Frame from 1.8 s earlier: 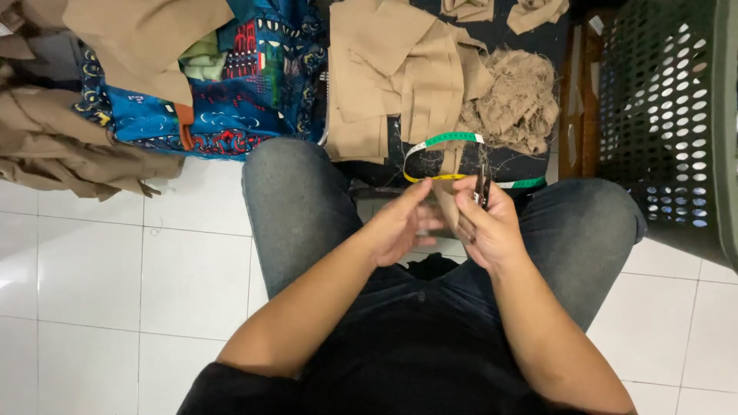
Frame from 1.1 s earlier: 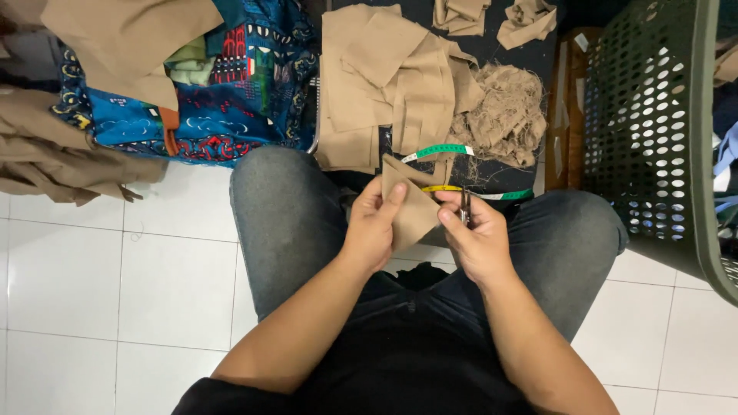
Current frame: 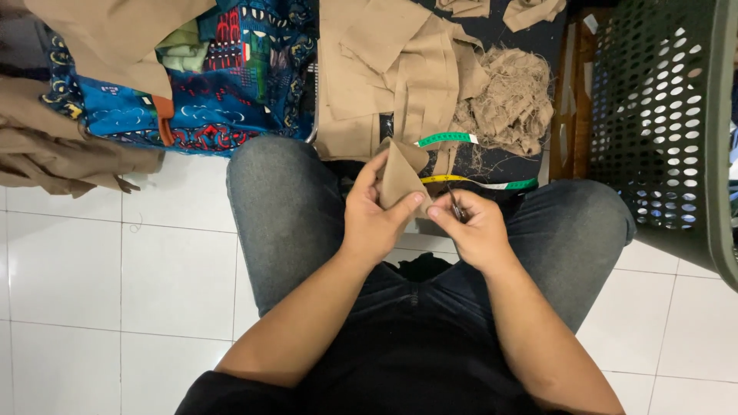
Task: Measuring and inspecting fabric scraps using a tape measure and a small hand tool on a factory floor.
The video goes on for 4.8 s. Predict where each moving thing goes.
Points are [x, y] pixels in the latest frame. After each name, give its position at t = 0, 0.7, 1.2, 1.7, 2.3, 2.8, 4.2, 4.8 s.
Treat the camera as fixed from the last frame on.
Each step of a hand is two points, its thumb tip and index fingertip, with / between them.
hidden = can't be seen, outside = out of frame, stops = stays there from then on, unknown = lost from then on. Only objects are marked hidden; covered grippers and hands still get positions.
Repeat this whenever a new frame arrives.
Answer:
tan fabric piece: [402, 184] [409, 197] stops
left hand: [420, 195]/[387, 148] [427, 200]/[417, 177] [426, 214]/[420, 181] [424, 217]/[423, 183] [419, 215]/[419, 184] stops
right hand: [430, 213]/[433, 210] [464, 196]/[443, 183] [436, 212]/[441, 188] [432, 215]/[440, 198] [432, 213]/[437, 201] [439, 210]/[440, 201] [432, 213]/[435, 201] [430, 216]/[432, 205]

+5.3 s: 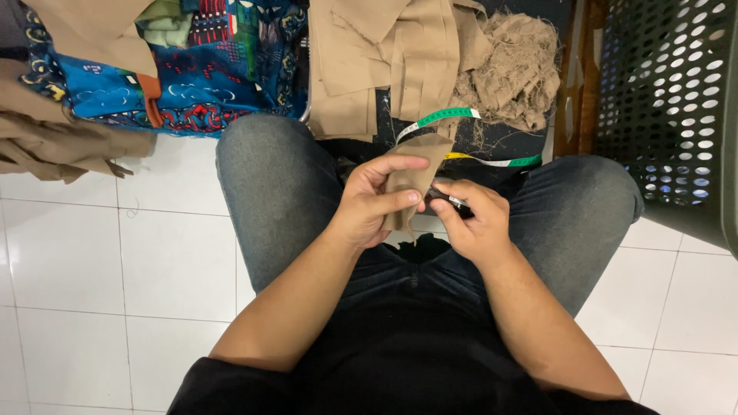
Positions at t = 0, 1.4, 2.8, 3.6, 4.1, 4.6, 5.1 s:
tan fabric piece: [412, 180] [410, 180] [408, 175] [413, 176] [403, 168] [403, 168] [408, 174]
black thread snips: [450, 201] [453, 201] [446, 218] [466, 195] [476, 189] [449, 194] [447, 197]
left hand: [415, 200]/[418, 168] [416, 200]/[417, 168] [414, 194]/[416, 160] [428, 193]/[433, 160] [423, 185]/[417, 143] [425, 193]/[412, 142] [428, 201]/[419, 149]
right hand: [430, 198]/[433, 186] [433, 198]/[437, 185] [425, 216]/[428, 204] [434, 193]/[438, 188] [445, 184]/[447, 180] [434, 195]/[438, 176] [433, 198]/[434, 186]

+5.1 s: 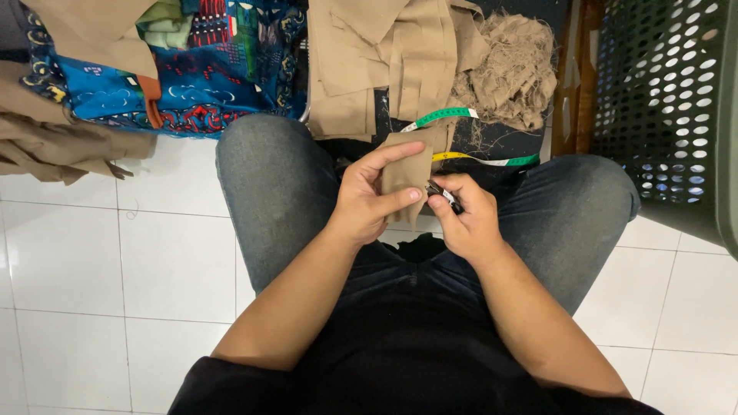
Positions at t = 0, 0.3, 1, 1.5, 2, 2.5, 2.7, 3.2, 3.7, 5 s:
black thread snips: [445, 196] [446, 197] [447, 197] [447, 198] [447, 198] [448, 199] [448, 199] [457, 188] [445, 200] [462, 186]
right hand: [431, 196]/[432, 185] [431, 195]/[431, 187] [432, 195]/[434, 187] [434, 195]/[435, 187] [429, 198]/[434, 184] [430, 197]/[434, 185] [429, 196]/[432, 186] [450, 186]/[446, 173] [430, 200]/[432, 185] [436, 183]/[435, 182]

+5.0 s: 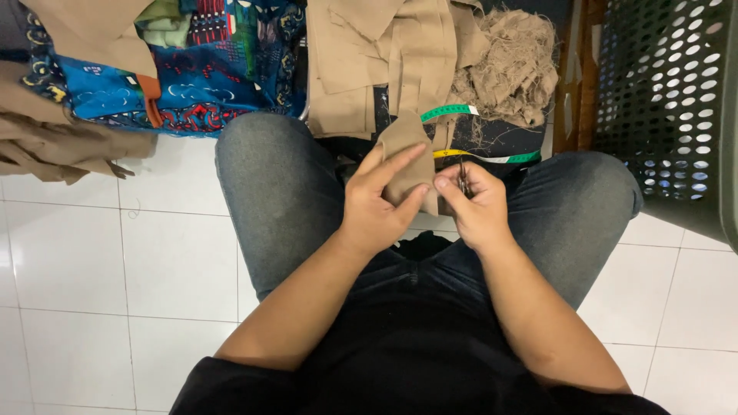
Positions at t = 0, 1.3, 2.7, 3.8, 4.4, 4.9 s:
tan fabric piece: [408, 164] [432, 190] [407, 88] [418, 113] [439, 114] [420, 127]
black thread snips: [464, 182] [466, 173] [469, 147] [476, 124] [484, 114] [455, 134]
left hand: [430, 183]/[426, 142] [415, 165]/[397, 156] [397, 96]/[402, 57] [432, 115]/[429, 57] [441, 127]/[450, 64] [431, 111]/[427, 79]
right hand: [436, 179]/[436, 179] [436, 187]/[446, 147] [447, 152]/[448, 139] [441, 129]/[446, 119] [454, 115]/[454, 112] [428, 144]/[444, 150]

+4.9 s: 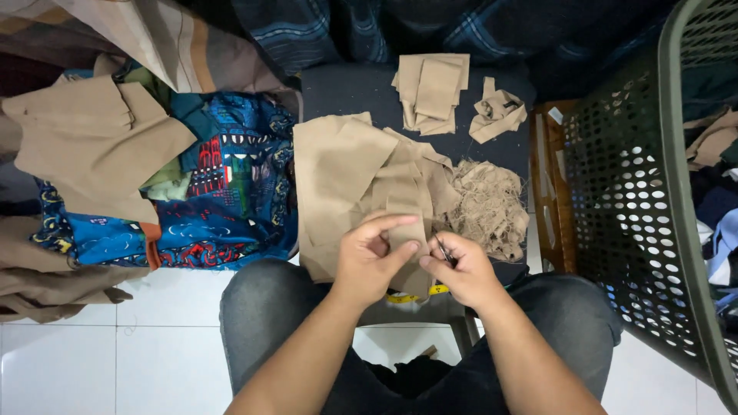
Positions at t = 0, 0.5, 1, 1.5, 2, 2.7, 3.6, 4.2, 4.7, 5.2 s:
tan fabric piece: [412, 254] [412, 245] [400, 226] [404, 232] stops
black thread snips: [445, 252] [450, 231] [440, 237] [428, 240] [428, 239] [432, 238] [443, 247] [436, 242] stops
left hand: [421, 246]/[414, 218] [416, 234]/[406, 202] [411, 235]/[391, 196] [421, 238]/[403, 200] [421, 239]/[403, 202] [421, 239]/[398, 202] [417, 230]/[418, 217] [426, 231]/[418, 213] stops
right hand: [420, 262]/[436, 268] [450, 232]/[434, 216] [446, 236]/[434, 223] [427, 245]/[423, 232] [427, 243]/[424, 232] [432, 239]/[427, 227] [421, 244]/[426, 241] [426, 242]/[428, 231] stops

